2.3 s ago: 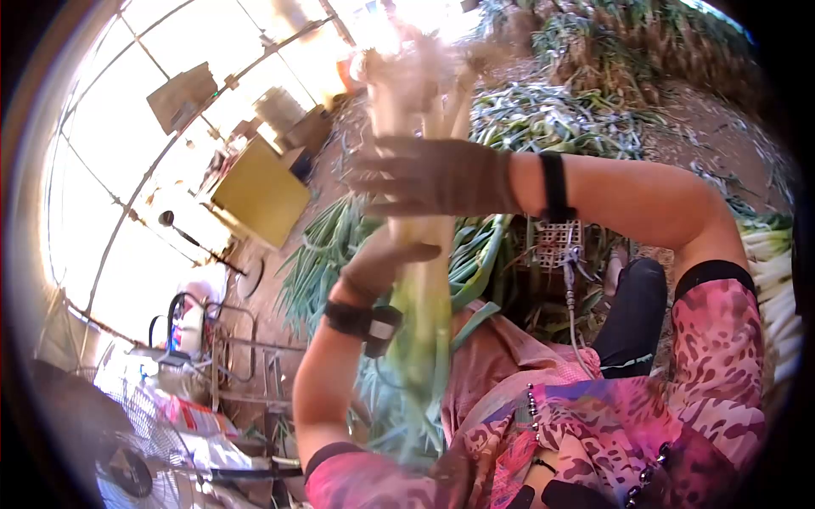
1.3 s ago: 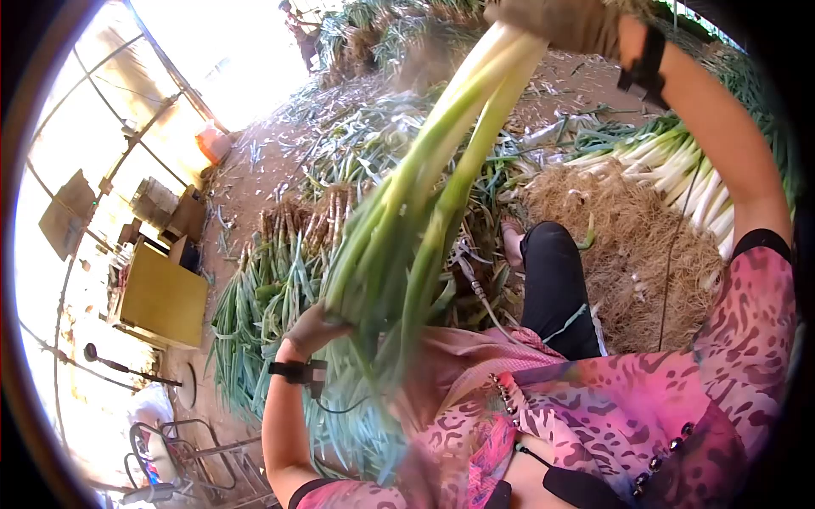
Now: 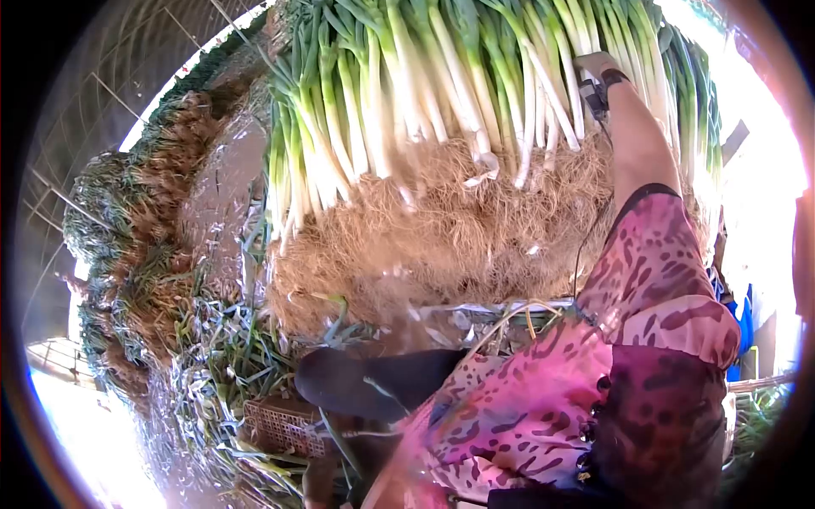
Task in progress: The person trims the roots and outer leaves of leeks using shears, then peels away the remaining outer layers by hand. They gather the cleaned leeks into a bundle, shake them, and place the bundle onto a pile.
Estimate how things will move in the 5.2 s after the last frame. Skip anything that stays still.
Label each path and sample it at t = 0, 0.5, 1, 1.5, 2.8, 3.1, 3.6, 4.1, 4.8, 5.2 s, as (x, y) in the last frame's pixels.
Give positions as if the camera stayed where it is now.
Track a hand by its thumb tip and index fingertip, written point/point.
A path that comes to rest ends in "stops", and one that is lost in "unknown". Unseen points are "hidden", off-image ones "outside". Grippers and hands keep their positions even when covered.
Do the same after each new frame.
bundle of peeled leeks: (583, 45) (574, 35) (540, 34) (540, 34) hidden hidden hidden hidden hidden hidden
metal trimming tool with hose: hidden hidden hidden hidden (296, 444) (313, 456) (317, 452) (317, 446) (280, 449) (310, 459)
long thick leek: hidden hidden hidden hidden (260, 496) (274, 482) (279, 486) (266, 496) (276, 474) (268, 474)
left hand: (334, 460)/(328, 454) (364, 442)/(364, 440) (353, 419)/(352, 414) (322, 466)/(319, 459) (303, 485)/(306, 489) (319, 459)/(331, 461) (328, 453)/(334, 465) (311, 470)/(312, 461) (323, 451)/(330, 445) (335, 489)/(325, 496)
right hand: (573, 62)/(586, 67) (575, 39)/(591, 15) (547, 24)/(550, 5) (373, 72)/(376, 47) (309, 459)/(314, 446) (327, 462)/(323, 449) (327, 458)/(317, 445) (330, 453)/(324, 439) (292, 448)/(285, 436) (320, 460)/(314, 447)

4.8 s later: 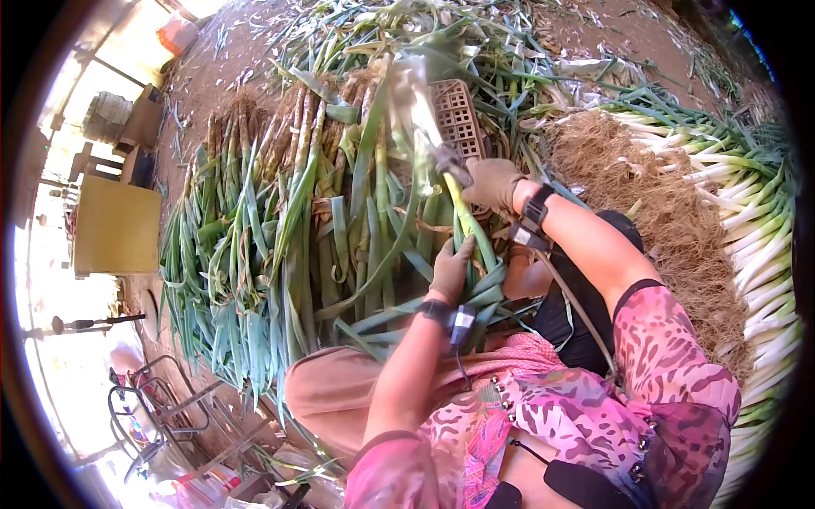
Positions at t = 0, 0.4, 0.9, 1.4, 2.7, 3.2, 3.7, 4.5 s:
metal trimming tool with hose: (451, 165) (456, 222) (469, 238) (479, 215) (431, 195) (426, 155) (453, 221) (459, 234)
leek with pale green stalk: hidden (380, 198) (380, 195) (401, 193) (421, 206) (431, 203) (424, 203) (424, 203)
slender leek: hidden hidden hidden hidden hidden (375, 192) (373, 202) (404, 207)
left hand: (471, 239)/(471, 238) (395, 248)/(376, 235) (382, 228)/(369, 215) (412, 226)/(406, 223) (436, 241)/(437, 240) (448, 247)/(449, 247) (398, 239)/(369, 221) (311, 97)/(296, 79)
right hand: (467, 191)/(478, 174) (475, 249)/(484, 231) (485, 271)/(492, 246) (482, 252)/(494, 236) (443, 221)/(457, 206) (435, 184)/(451, 173) (465, 248)/(477, 231) (467, 266)/(479, 251)

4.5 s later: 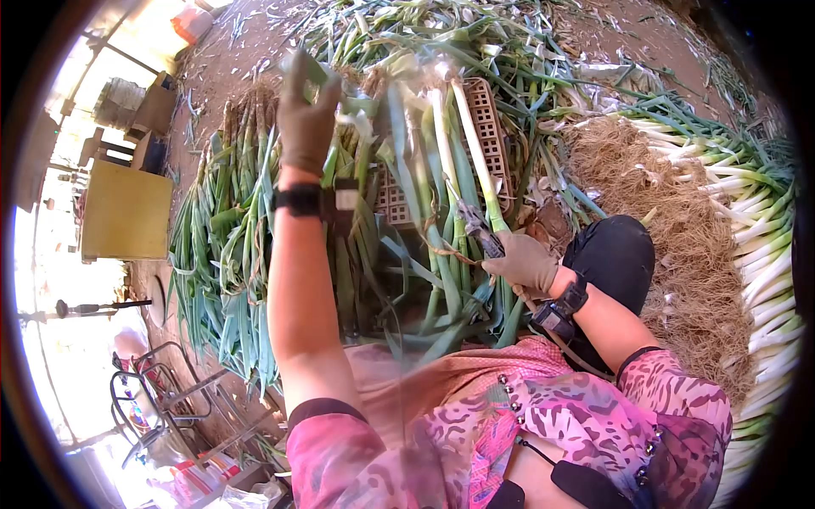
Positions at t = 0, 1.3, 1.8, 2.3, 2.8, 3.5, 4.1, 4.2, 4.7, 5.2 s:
metal trimming tool with hose: (480, 233) (466, 266) (450, 225) (422, 167) (434, 162) (455, 200) (439, 216) (448, 226) (473, 229) (463, 271)
slender leek: (427, 204) (423, 219) (426, 224) (424, 214) (430, 216) (439, 217) stops
thin leek with branching leaves: hidden hidden hidden hidden hidden hidden hidden hidden (346, 173) (404, 209)
left hand: (340, 87)/(324, 69) (439, 245)/(418, 244) (441, 250)/(419, 244) (442, 253)/(429, 252) (447, 263)/(430, 259) (376, 218)/(362, 217) (385, 247)/(365, 240) (372, 216)/(353, 214) (354, 171)/(358, 177) (413, 234)/(408, 230)
right hand: (487, 265)/(499, 251) (483, 309)/(497, 290) (459, 255)/(470, 240) (436, 196)/(448, 189) (441, 191)/(452, 186) (463, 229)/(479, 219) (445, 247)/(463, 238) (456, 259)/(473, 246) (476, 258)/(492, 246) (480, 304)/(493, 288)

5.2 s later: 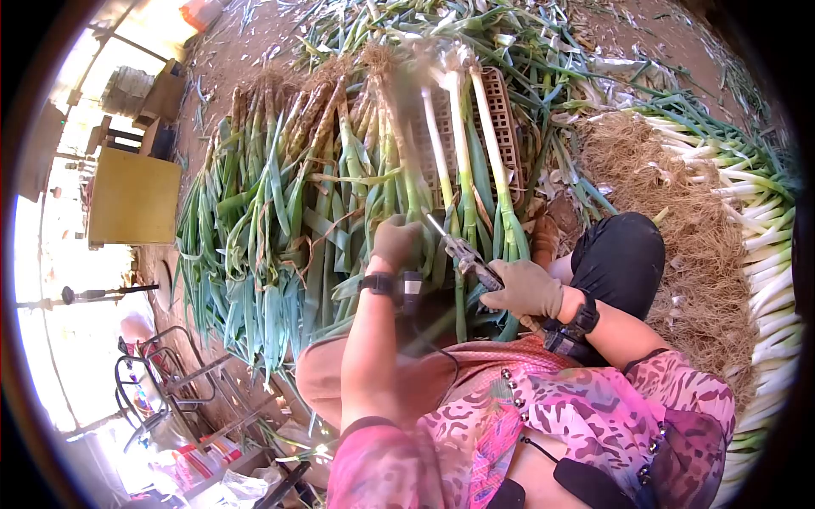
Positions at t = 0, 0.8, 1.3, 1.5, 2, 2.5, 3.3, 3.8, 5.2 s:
metal trimming tool with hose: (471, 262) (424, 175) (479, 271) (478, 248) (468, 174) (463, 154) (470, 183) (482, 240) (454, 237)
thin leek with branching leaves: (413, 197) (414, 197) (425, 198) (438, 203) (460, 212) (461, 209) (451, 214) (456, 200) (456, 200)
leafy leek with roots: hidden hidden hidden hidden (405, 179) (405, 179) (405, 179) (415, 198) (417, 190)
left hand: (422, 223)/(416, 219) (416, 226)/(418, 224) (427, 219)/(429, 220) (444, 223)/(442, 225) (461, 239)/(455, 239) (464, 239)/(457, 239) (359, 259)/(351, 269) (423, 242)/(398, 232) (417, 213)/(404, 208)
right hand: (487, 297)/(500, 281) (429, 198)/(447, 196) (495, 304)/(508, 283) (491, 280)/(507, 260) (481, 205)/(495, 188) (471, 179)/(486, 167) (482, 209)/(493, 200) (491, 277)/(507, 260) (461, 272)/(478, 259)

